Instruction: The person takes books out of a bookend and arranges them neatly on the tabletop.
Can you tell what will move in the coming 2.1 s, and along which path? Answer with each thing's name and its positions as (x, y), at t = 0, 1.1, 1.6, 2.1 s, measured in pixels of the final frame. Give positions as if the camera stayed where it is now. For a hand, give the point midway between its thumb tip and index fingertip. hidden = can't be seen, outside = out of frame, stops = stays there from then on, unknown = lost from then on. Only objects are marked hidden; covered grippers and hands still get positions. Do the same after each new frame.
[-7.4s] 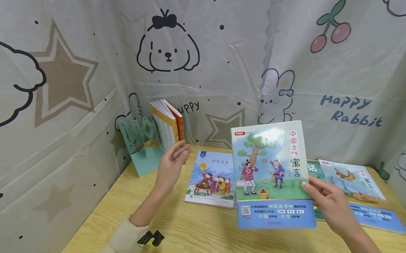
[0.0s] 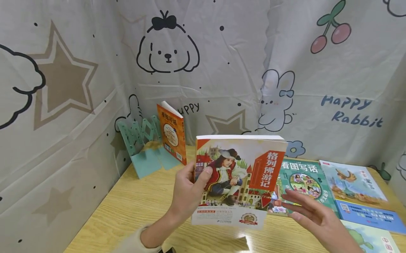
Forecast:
red and white Gulliver's Travels book: (237, 181) (256, 198) (260, 199) (269, 207)
left hand: (208, 166) (226, 175) (225, 177) (213, 161)
right hand: (281, 195) (272, 198) (278, 200) (287, 206)

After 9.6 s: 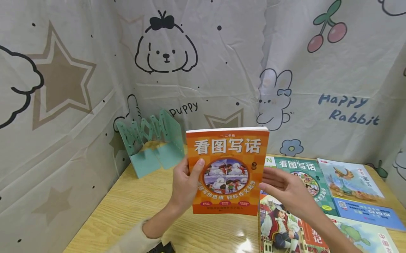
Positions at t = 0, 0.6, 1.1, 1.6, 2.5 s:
orange picture-writing book: (226, 172) (232, 178) (230, 200) (230, 213) hidden
left hand: (200, 156) (205, 157) (194, 149) (194, 150) unknown
right hand: (253, 174) (251, 180) (250, 197) (248, 208) unknown

